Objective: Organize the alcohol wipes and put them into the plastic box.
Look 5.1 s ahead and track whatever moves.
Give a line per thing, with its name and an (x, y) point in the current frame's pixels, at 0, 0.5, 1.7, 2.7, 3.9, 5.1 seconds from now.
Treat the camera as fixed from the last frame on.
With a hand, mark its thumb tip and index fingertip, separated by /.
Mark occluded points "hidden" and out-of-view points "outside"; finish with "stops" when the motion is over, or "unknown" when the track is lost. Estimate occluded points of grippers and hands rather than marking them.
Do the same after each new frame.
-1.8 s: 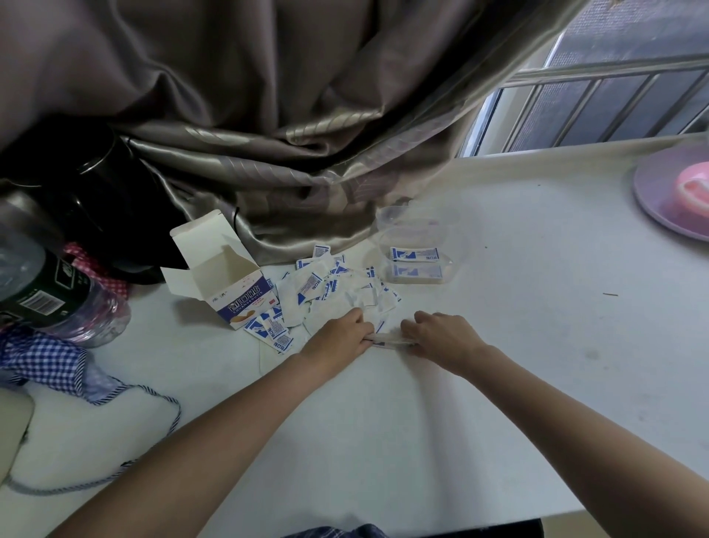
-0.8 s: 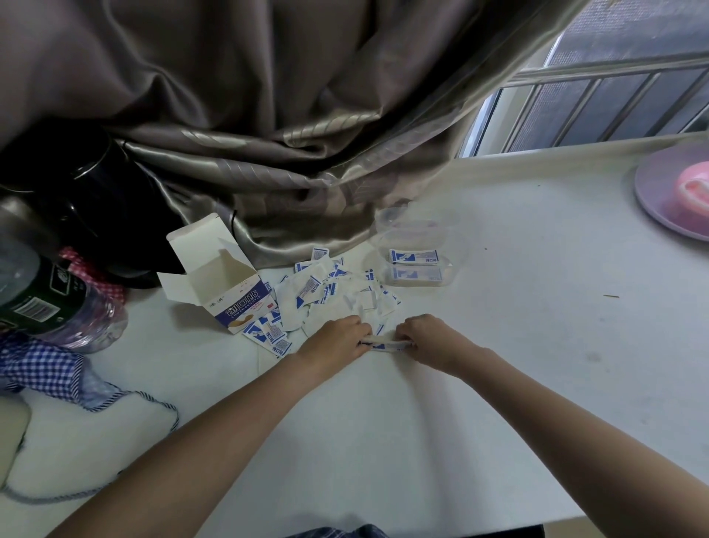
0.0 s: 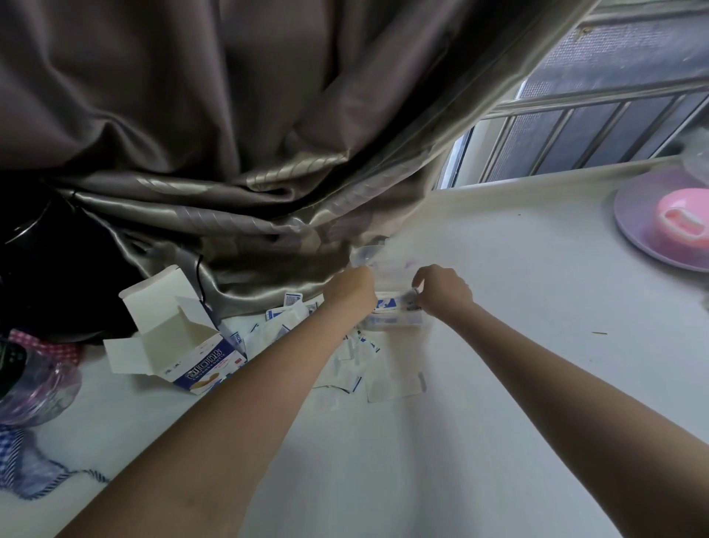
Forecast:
stack of blue and white wipe packets: hidden hidden (317, 372) (334, 366) (328, 345) (337, 355)
left hand: (361, 294)/(365, 292) (359, 299)/(364, 311) (313, 379)/(309, 364) (335, 371)/(315, 385) (329, 354)/(329, 345) (330, 361)/(335, 352)
right hand: (423, 294)/(415, 281) (415, 301)/(420, 272) (347, 400)/(339, 392) (343, 358)/(363, 355) (359, 357)/(354, 356) (348, 385)/(338, 358)

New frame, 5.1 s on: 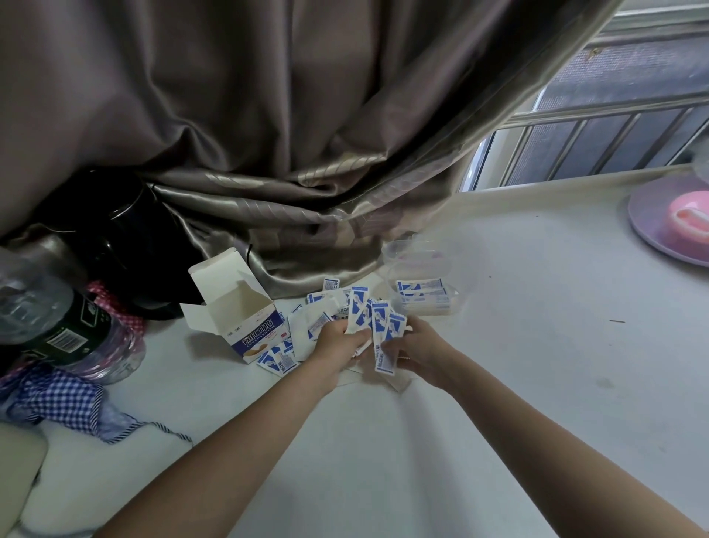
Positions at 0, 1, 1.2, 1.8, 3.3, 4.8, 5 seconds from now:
stack of blue and white wipe packets: (376, 326) (384, 324) (378, 332) (370, 337) (350, 377) (357, 349) (359, 349)
left hand: (369, 332)/(374, 325) (379, 332)/(377, 347) (369, 341)/(367, 352) (320, 346)/(320, 330) (340, 393)/(337, 366) (347, 364)/(355, 351) (351, 360)/(354, 345)
right hand: (386, 353)/(378, 328) (383, 330)/(393, 311) (380, 343)/(379, 329) (369, 339)/(367, 340) (359, 375)/(361, 370) (373, 351)/(385, 363) (371, 351)/(377, 354)

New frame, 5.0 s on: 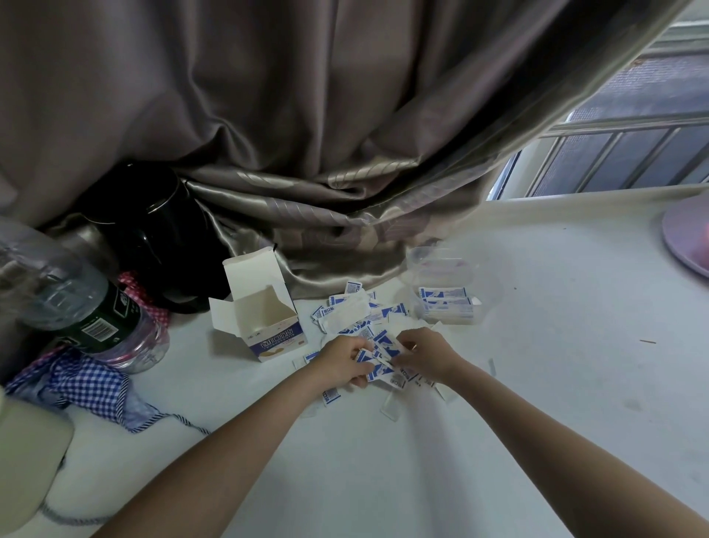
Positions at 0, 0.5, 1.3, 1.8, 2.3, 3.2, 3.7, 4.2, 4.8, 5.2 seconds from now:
stack of blue and white wipe packets: (381, 354) (390, 356) (401, 359) (396, 365) (388, 370) (395, 377) (383, 367) (384, 365) (394, 364) (384, 362)
left hand: (372, 365)/(375, 350) (368, 355)/(376, 347) (382, 361)/(381, 355) (384, 368)/(392, 357) (377, 389)/(374, 370) (376, 378)/(375, 373) (360, 367)/(359, 364) (360, 364)/(361, 362) (369, 358)/(367, 363) (369, 358)/(366, 359)
right hand: (393, 357)/(399, 360) (395, 352)/(391, 347) (414, 350)/(412, 354) (405, 358)/(401, 359) (413, 393)/(407, 378) (424, 380)/(404, 362) (434, 380)/(392, 359) (436, 384)/(399, 364) (437, 375)/(421, 365) (431, 385)/(409, 374)

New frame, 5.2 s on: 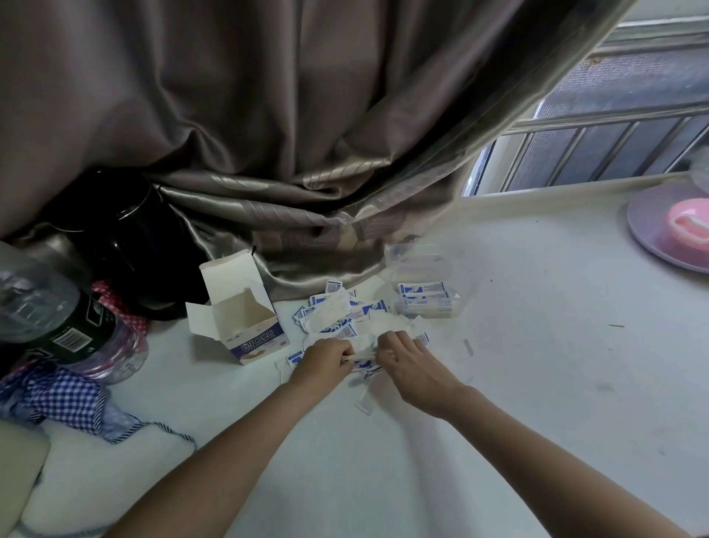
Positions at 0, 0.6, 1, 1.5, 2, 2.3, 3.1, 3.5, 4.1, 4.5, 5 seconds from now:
stack of blue and white wipe packets: (366, 358) (372, 372) (386, 374) (382, 368) (381, 369) (382, 372) (425, 276) (425, 278) (428, 288) stops
left hand: (351, 355)/(348, 357) (374, 380)/(369, 366) (375, 371)/(370, 366) (365, 359)/(363, 355) (365, 364)/(363, 354) (366, 367)/(365, 362) (398, 267)/(394, 267) (409, 260)/(404, 269) (405, 281)/(408, 282) (403, 278)/(408, 280) (401, 282)/(403, 290)
right hand: (412, 378)/(390, 368) (418, 411)/(380, 368) (407, 376)/(406, 367) (412, 368)/(404, 367) (410, 367)/(402, 366) (409, 370)/(401, 367) (448, 274)/(454, 263) (450, 275)/(446, 287) (441, 277)/(443, 282) (441, 280)/(444, 281) (443, 282)/(446, 285)

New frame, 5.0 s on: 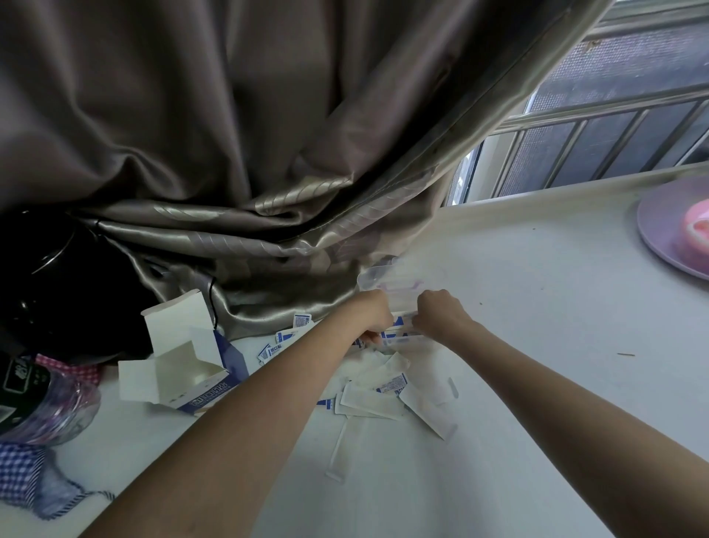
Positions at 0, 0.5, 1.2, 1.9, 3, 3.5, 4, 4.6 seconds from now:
bunch of blue and white wipe packets: hidden hidden hidden hidden (388, 385) (330, 421) (306, 387) (314, 400)
left hand: (373, 317)/(377, 324) (372, 318)/(378, 323) (371, 309)/(375, 320) (317, 410)/(319, 374) (326, 416)/(309, 404) (329, 412)/(326, 408) (274, 412)/(255, 422) (299, 406)/(302, 399)
right hand: (421, 314)/(426, 315) (421, 313)/(414, 307) (432, 302)/(423, 308) (373, 407)/(368, 375) (381, 400)/(376, 378) (315, 392)/(341, 402) (314, 365)/(318, 381) (317, 390)/(308, 383)

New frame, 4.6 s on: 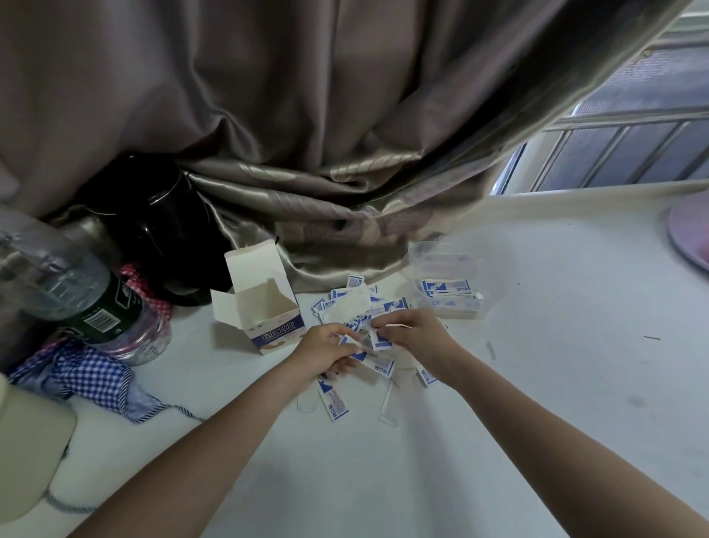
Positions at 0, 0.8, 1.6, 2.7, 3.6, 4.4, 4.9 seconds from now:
bunch of blue and white wipe packets: (374, 342) (367, 352) (354, 361) (363, 370) (399, 332) (382, 340) (400, 327)
left hand: (360, 347)/(363, 341) (366, 356)/(368, 334) (326, 358)/(339, 354) (356, 369)/(352, 363) (351, 339)/(358, 333) (353, 328)/(366, 311) (353, 335)/(360, 335)
right hand: (380, 333)/(370, 327) (357, 338)/(359, 323) (366, 371)/(364, 365) (375, 374)/(378, 369) (398, 338)/(394, 337) (388, 349)/(394, 346) (402, 334)/(398, 331)

